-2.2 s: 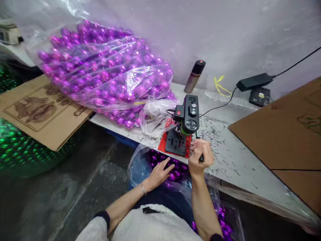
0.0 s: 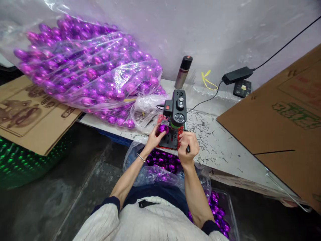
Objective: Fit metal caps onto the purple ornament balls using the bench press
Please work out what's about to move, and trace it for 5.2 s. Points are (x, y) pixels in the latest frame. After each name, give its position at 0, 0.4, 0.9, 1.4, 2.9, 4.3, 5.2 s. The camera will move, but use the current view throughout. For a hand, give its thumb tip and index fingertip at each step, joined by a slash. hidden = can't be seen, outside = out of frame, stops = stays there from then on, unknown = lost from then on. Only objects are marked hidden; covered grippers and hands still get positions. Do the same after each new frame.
purple ornament ball: (163, 129) (168, 133) (170, 134) (171, 134) (171, 134) hidden hidden
black press lever handle: (188, 146) (194, 140) (193, 142) (190, 146) (184, 147) (186, 146) (194, 141)
left hand: (166, 131)/(162, 123) (170, 138)/(166, 127) (171, 141)/(169, 129) (173, 141)/(170, 128) (173, 140)/(170, 129) (170, 112)/(169, 115) (172, 138)/(166, 128)
right hand: (185, 138)/(179, 143) (190, 130)/(183, 136) (189, 132)/(183, 139) (186, 137)/(180, 142) (181, 144)/(176, 147) (184, 140)/(177, 144) (190, 130)/(184, 138)

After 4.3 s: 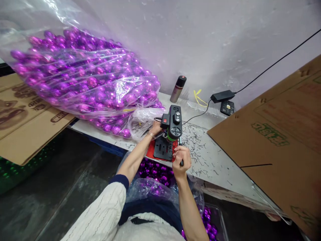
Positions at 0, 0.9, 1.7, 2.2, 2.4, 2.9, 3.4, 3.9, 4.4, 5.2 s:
purple ornament ball: (126, 134) (126, 134) (126, 134) (126, 134) (126, 134) (126, 134) (126, 134) hidden hidden (149, 142)
black press lever handle: (181, 158) (189, 154) (180, 159) (180, 160) (180, 160) (189, 156) (183, 158) stops
left hand: (166, 124)/(164, 126) (166, 149)/(162, 139) (169, 150)/(164, 139) (169, 151)/(165, 139) (169, 150)/(165, 139) (169, 151)/(165, 139) (151, 149)/(154, 142) (140, 126)/(138, 130) (139, 130)/(138, 132) (150, 141)/(150, 134)
right hand: (179, 152)/(173, 156) (186, 143)/(180, 151) (178, 154)/(172, 156) (178, 156)/(173, 157) (179, 156)/(173, 158) (186, 146)/(178, 152) (182, 151)/(175, 155) stops

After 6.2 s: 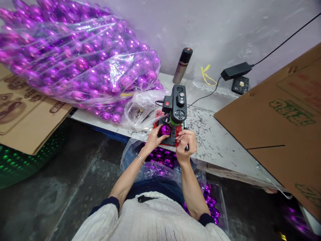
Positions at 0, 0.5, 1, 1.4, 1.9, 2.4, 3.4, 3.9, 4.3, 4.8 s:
black press lever handle: (186, 143) (187, 143) (186, 144) (184, 145) (183, 145) (193, 139) (190, 136) stops
large tied bag of purple balls: (84, 59) (84, 59) (84, 59) (84, 59) (84, 59) (84, 59) (84, 59) (83, 64) (76, 58) (77, 56)
left hand: (168, 136)/(164, 125) (172, 136)/(167, 124) (170, 135)/(167, 125) (170, 136)/(166, 125) (170, 135)/(167, 125) (170, 141)/(167, 129) (133, 113)/(126, 106) (133, 106)/(136, 104) (110, 108)/(92, 107) (98, 101)/(93, 103)
right hand: (183, 137)/(177, 141) (184, 136)/(177, 140) (183, 138)/(176, 141) (181, 141)/(176, 142) (181, 141)/(175, 143) (190, 129)/(181, 136) (173, 139)/(172, 134) (138, 83)/(137, 87) (135, 56)/(137, 56) (129, 71)/(127, 71)

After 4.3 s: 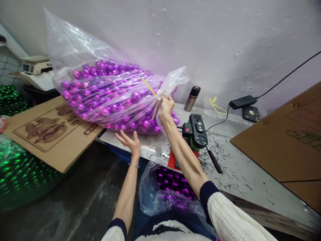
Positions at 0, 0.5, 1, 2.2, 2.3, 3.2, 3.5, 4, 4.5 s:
purple ornament ball: hidden hidden hidden (172, 147) (171, 148) (179, 154) (183, 154) (186, 155) (186, 156)
black press lever handle: (215, 161) (215, 161) (215, 161) (215, 161) (215, 161) (215, 161) (215, 161) (216, 163) (207, 170)
open clear bag with some purple balls: (171, 190) (171, 190) (171, 190) (187, 198) (187, 199) (185, 197) (186, 196) (185, 192) (185, 192)
left hand: (134, 132)/(120, 130) (124, 125)/(118, 127) (138, 141)/(131, 134) (175, 153)/(172, 142) (174, 153)/(170, 144) (185, 158)/(177, 149) (188, 160)/(181, 148) (190, 161)/(184, 148) (191, 163)/(185, 149)
right hand: (160, 95)/(161, 95) (155, 104)/(153, 104) (148, 128)/(149, 120) (176, 198)/(170, 194) (176, 198)/(170, 194) (183, 198)/(176, 193) (185, 197)/(178, 192) (204, 167)/(214, 157) (205, 168)/(199, 170)

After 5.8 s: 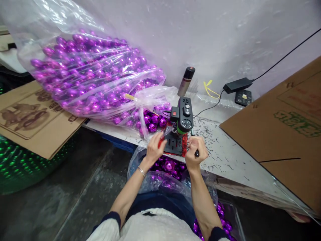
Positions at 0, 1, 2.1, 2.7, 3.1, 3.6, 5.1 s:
purple ornament ball: hidden (157, 119) (174, 140) (175, 140) (175, 141) (175, 140) hidden
black press lever handle: (196, 151) (194, 151) (200, 149) (191, 153) (191, 154) (189, 154) (198, 144)
left hand: (165, 141)/(162, 132) (158, 119)/(156, 111) (178, 145)/(173, 134) (177, 145)/(173, 134) (177, 145)/(173, 134) (177, 145)/(173, 134) (148, 232)/(156, 233)
right hand: (194, 141)/(187, 148) (192, 143)/(185, 149) (195, 139)/(189, 144) (189, 148)/(183, 151) (188, 150)/(183, 152) (187, 150)/(182, 153) outside

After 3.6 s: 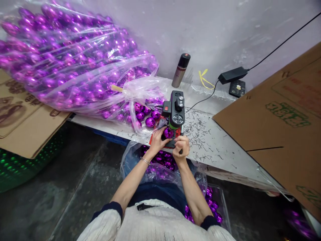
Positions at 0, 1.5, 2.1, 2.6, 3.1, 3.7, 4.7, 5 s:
black press lever handle: (181, 147) (190, 138) stops
open clear bag with some purple balls: hidden (160, 184) (157, 178) (156, 191) (157, 180) (161, 175) (167, 171) (167, 171)
left hand: (171, 138)/(167, 127) (141, 225)/(149, 224) (143, 217)/(148, 213) (133, 235)/(145, 233) (140, 203)/(144, 205) (137, 175)/(137, 176) (155, 121)/(152, 115) (152, 120)/(148, 115)
right hand: (179, 143)/(175, 146) (200, 240)/(186, 230) (181, 217)/(177, 220) (196, 237)/(184, 231) (180, 223)/(173, 219) (179, 175)/(181, 180) (154, 173)/(151, 169) (157, 175)/(154, 172)

